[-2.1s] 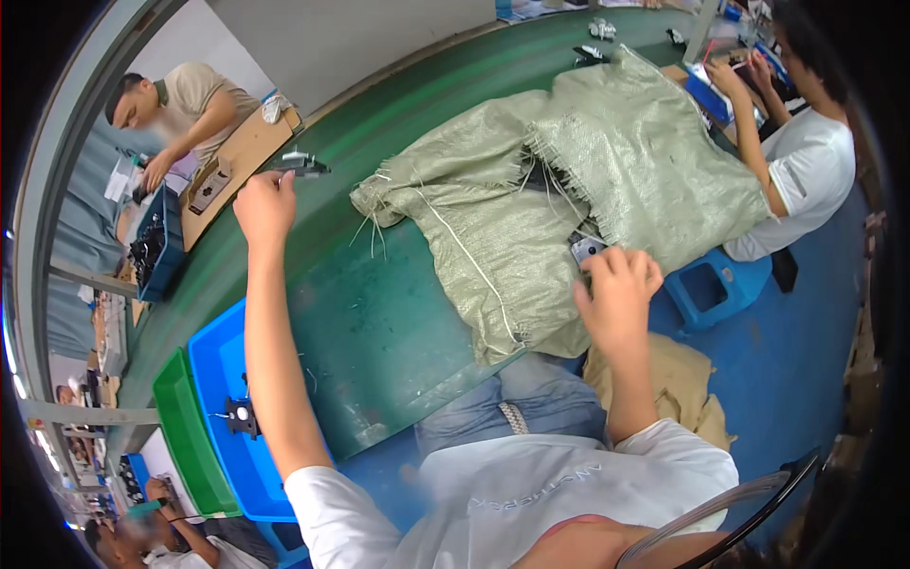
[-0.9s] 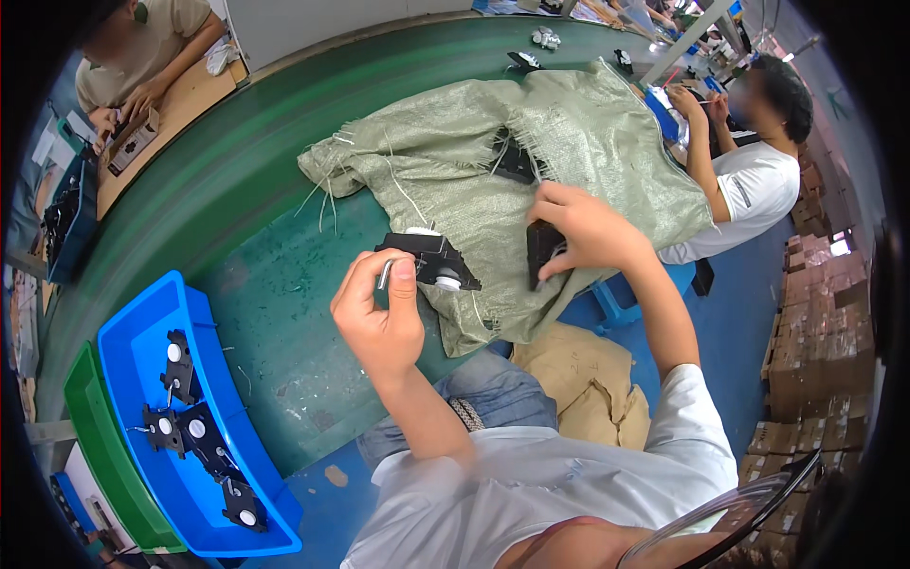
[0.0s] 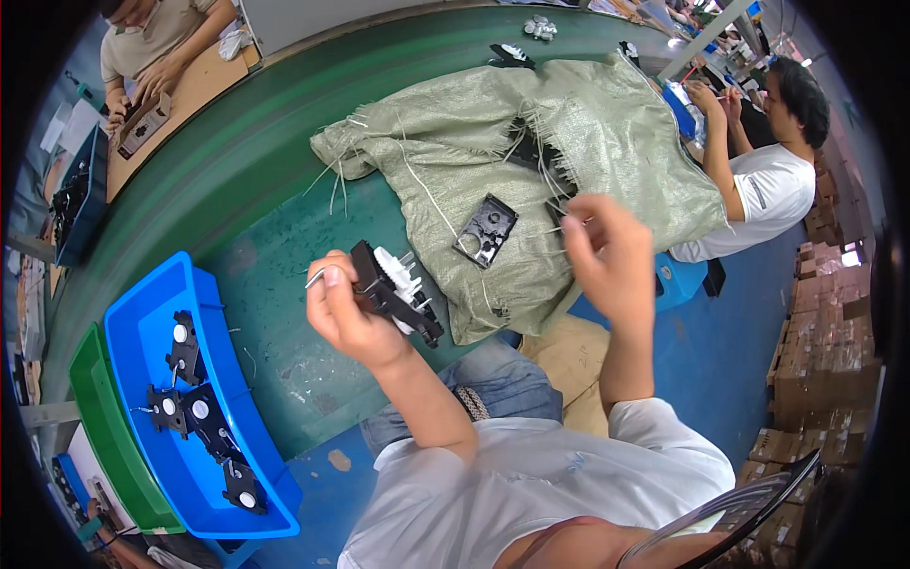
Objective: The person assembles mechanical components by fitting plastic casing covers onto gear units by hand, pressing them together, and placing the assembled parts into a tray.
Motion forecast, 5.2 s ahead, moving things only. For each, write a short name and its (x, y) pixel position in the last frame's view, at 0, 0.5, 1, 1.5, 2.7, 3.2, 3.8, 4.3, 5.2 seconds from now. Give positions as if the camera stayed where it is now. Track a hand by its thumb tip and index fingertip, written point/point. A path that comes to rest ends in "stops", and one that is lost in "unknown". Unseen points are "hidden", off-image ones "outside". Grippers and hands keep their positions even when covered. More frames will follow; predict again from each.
black gear unit with white gears and metal crank: (397, 292) (396, 293) (394, 294) (421, 284) (425, 281) (418, 274) (406, 273) (184, 325) hidden
black plastic casing cover: (486, 230) (480, 231) (487, 240) (461, 264) (448, 268) (437, 264) (420, 277) (196, 323) hidden
left hand: (329, 270)/(352, 281) (336, 269)/(355, 286) (329, 269)/(351, 287) (366, 248)/(387, 265) (373, 241)/(394, 249) (371, 239)/(390, 234) (423, 309)/(394, 272) (218, 347)/(179, 327) (174, 215)/(167, 205)
right hand: (564, 232)/(573, 214) (489, 223)/(493, 204) (509, 217)/(474, 200) (474, 241)/(448, 211) (448, 243)/(418, 216) (426, 244)/(405, 213) (437, 209)/(391, 226) (374, 233)/(326, 258) (532, 234)/(515, 239)

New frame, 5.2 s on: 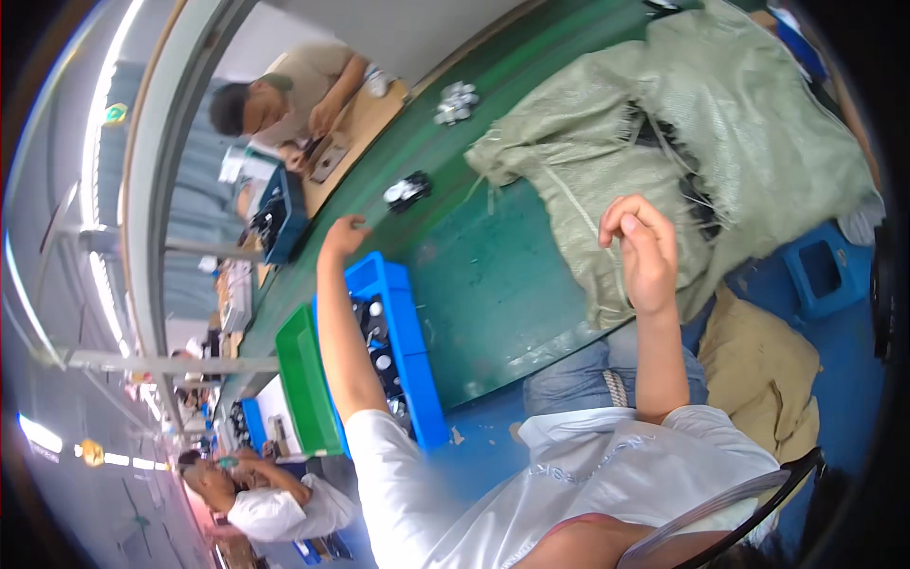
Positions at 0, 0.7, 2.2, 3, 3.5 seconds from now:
black gear unit with white gears and metal crank: (407, 191) (344, 160) (530, 278) (536, 274) (540, 273)
black plastic casing cover: hidden (640, 125) (570, 262) stops
left hand: (364, 232)/(358, 225) (345, 171)/(335, 176) (490, 247)/(511, 264) (496, 243)/(518, 262) (507, 240)/(527, 249)
right hand: (621, 224)/(604, 230) (641, 160)/(641, 140) (568, 239)/(544, 216) (563, 245)/(543, 222) (560, 248)/(539, 219)

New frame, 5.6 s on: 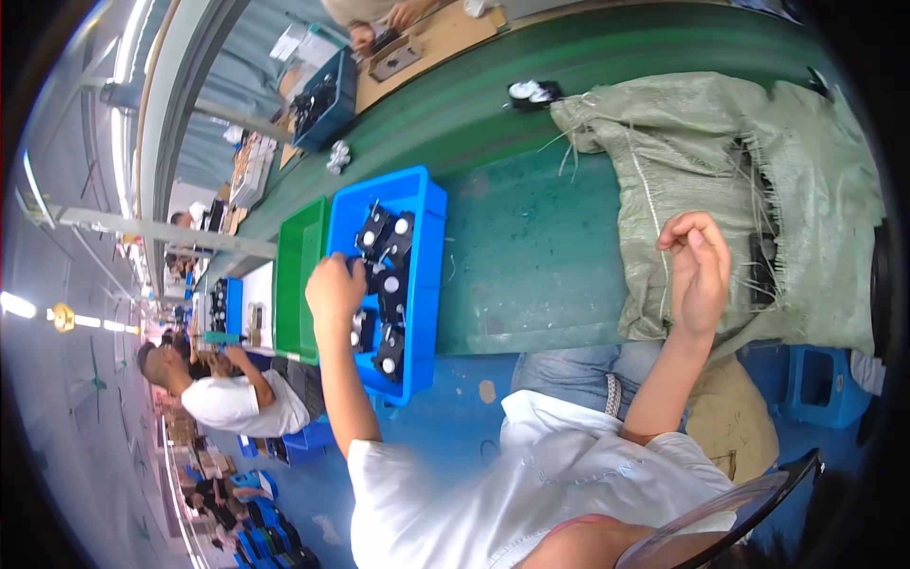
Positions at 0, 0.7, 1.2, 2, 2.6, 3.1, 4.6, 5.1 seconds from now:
black gear unit with white gears and metal crank: (533, 94) (525, 90) (551, 103) (576, 230) (558, 258) (565, 253) (591, 245) (633, 225)
black plastic casing cover: hidden hidden (747, 244) (672, 231) (679, 211) (620, 242) (615, 242) (647, 238)
left hand: (361, 266)/(346, 268) (494, 102)/(486, 106) (508, 126)/(495, 129) (543, 230)/(551, 236) (519, 239)/(542, 252) (521, 217)/(541, 243) (572, 212)/(583, 223) (644, 259)/(631, 211)
right hand: (691, 237)/(674, 231) (745, 261)/(748, 251) (749, 262)/(748, 230) (660, 240)/(681, 208) (674, 248)/(659, 207) (632, 237)/(613, 217) (620, 247)/(620, 207) (675, 203)/(647, 172)

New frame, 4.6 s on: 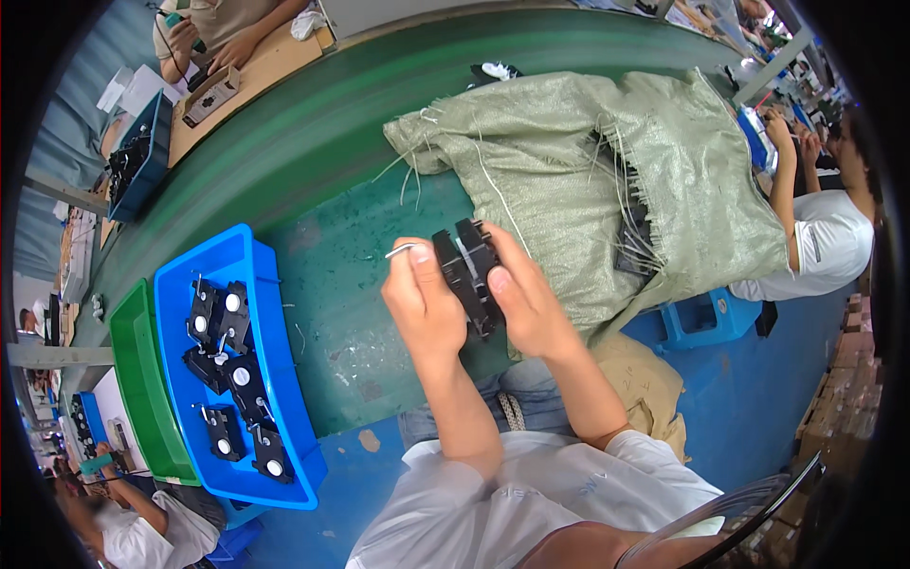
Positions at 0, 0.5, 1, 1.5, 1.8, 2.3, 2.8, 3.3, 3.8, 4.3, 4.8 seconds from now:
black gear unit with white gears and metal crank: (462, 282) (506, 248) (514, 263) (251, 337) (227, 337) (240, 344) stops
black plastic casing cover: (482, 269) (524, 257) (526, 274) (271, 334) (238, 333) hidden hidden hidden hidden hidden hidden
black gear unit with white gears and metal crank: (495, 74) (495, 74) (495, 74) (495, 74) (495, 74) (495, 74) (495, 74) (443, 218) (443, 290) (430, 290) (453, 291)
black plastic casing cover: hidden hidden hidden hidden hidden hidden (623, 222) (613, 237) (510, 285) (541, 220) (544, 273)
left hand: (427, 248)/(440, 256) (519, 278)/(497, 231) (521, 287)/(506, 246) (287, 340)/(240, 334) (245, 351)/(218, 345) (304, 162)/(294, 147) (325, 165)/(319, 171) (388, 233)/(390, 224) (380, 273)/(396, 267) (354, 266)/(378, 261) (386, 252)/(409, 250)
right hand: (491, 273)/(478, 229) (560, 216)/(516, 186) (568, 194)/(526, 227) (503, 263)/(456, 261) (499, 276)/(477, 270) (557, 275)/(545, 263) (626, 265)/(626, 226) (610, 276)/(599, 220) (587, 262)/(569, 210) (521, 262)/(503, 201) (560, 286)/(517, 231)

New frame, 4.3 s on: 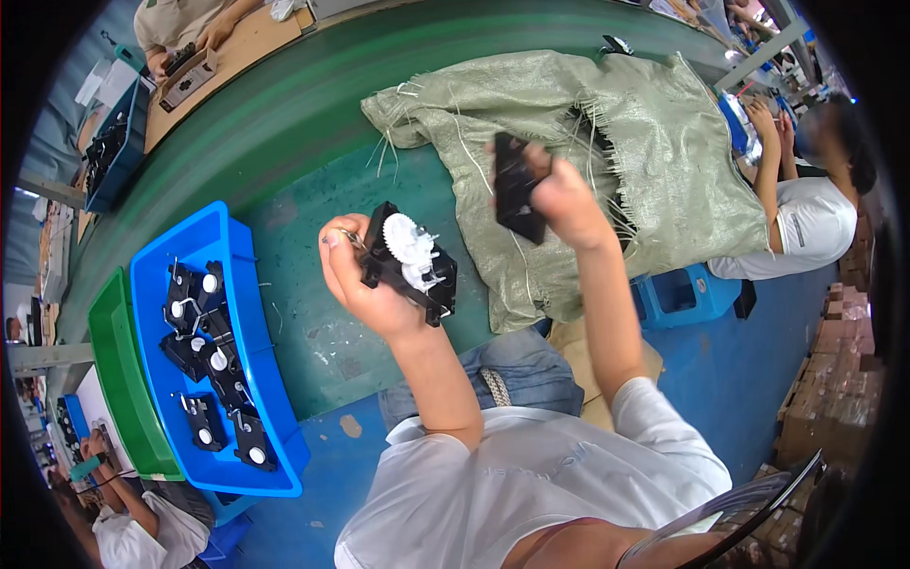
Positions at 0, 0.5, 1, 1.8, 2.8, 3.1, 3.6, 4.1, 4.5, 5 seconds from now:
black gear unit with white gears and metal crank: (409, 260) (442, 254) (449, 257) (464, 252) (468, 249) (468, 244) (469, 265) (553, 232) (604, 237) (618, 240)
black plastic casing cover: (520, 188) (525, 239) (523, 215) (491, 235) (490, 231) (490, 232) (494, 262) (561, 246) (599, 260) (609, 262)
left hand: (333, 235)/(357, 229) (365, 219)/(388, 217) (363, 228)/(387, 223) (390, 212)/(409, 213) (408, 208)/(420, 207) (413, 202)/(428, 202) (418, 215)/(429, 209) (538, 274)/(537, 213) (567, 282)/(589, 224) (582, 272)/(603, 225)
right hand: (501, 229)/(482, 170) (541, 250)/(497, 199) (536, 254)/(546, 187) (500, 282)/(496, 189) (503, 261)/(489, 182) (539, 245)/(487, 181) (558, 241)/(496, 185) (577, 227)/(567, 178) (648, 227)/(609, 203) (653, 239)/(630, 217)

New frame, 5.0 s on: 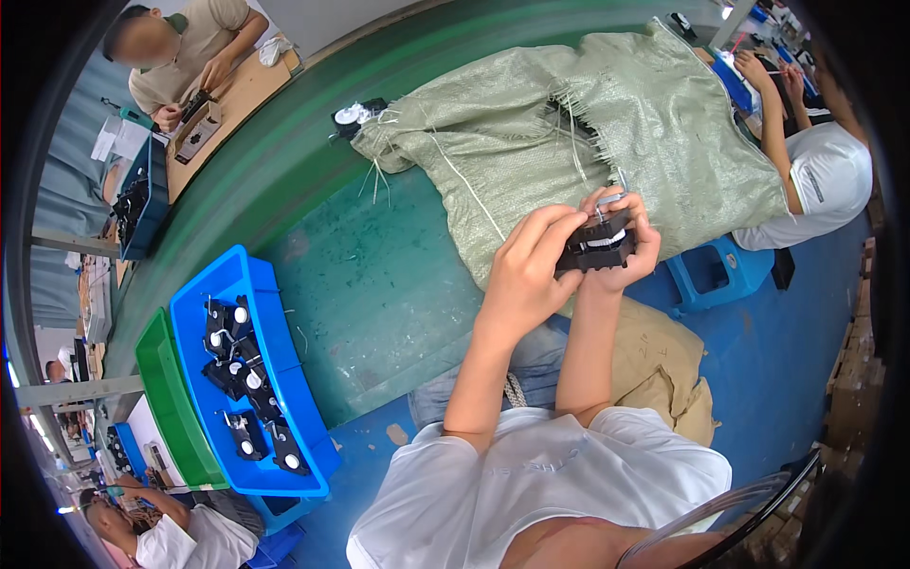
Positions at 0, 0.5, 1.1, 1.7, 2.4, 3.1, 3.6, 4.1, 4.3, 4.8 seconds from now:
black gear unit with white gears and metal crank: (597, 232) (587, 228) (343, 234) (318, 295) (364, 253) (413, 281) (244, 441) (266, 446) stops
black plastic casing cover: (599, 255) (595, 247) (363, 244) (326, 299) (375, 265) (417, 289) (251, 439) hidden hidden hidden
black gear unit with white gears and metal crank: (358, 115) (358, 115) (358, 115) (284, 185) (369, 235) (369, 235) (369, 235) (369, 235) (369, 235) (375, 246)
left hand: (573, 268)/(583, 219) (567, 264)/(568, 216) (385, 257)/(336, 248) (343, 295)/(296, 307) (408, 271)/(359, 258) (416, 322)/(376, 296) (255, 470)/(224, 457) (325, 288)/(313, 264) (341, 270)/(333, 248) (356, 277)/(349, 270)
right hand: (645, 223)/(615, 205) (631, 205)/(602, 189) (382, 143)/(356, 125) (301, 195)/(262, 168) (383, 191)/(350, 222) (412, 209)/(379, 246) (538, 251)/(519, 247) (587, 238)/(576, 220) (618, 227)/(611, 206) (623, 215)/(614, 189)

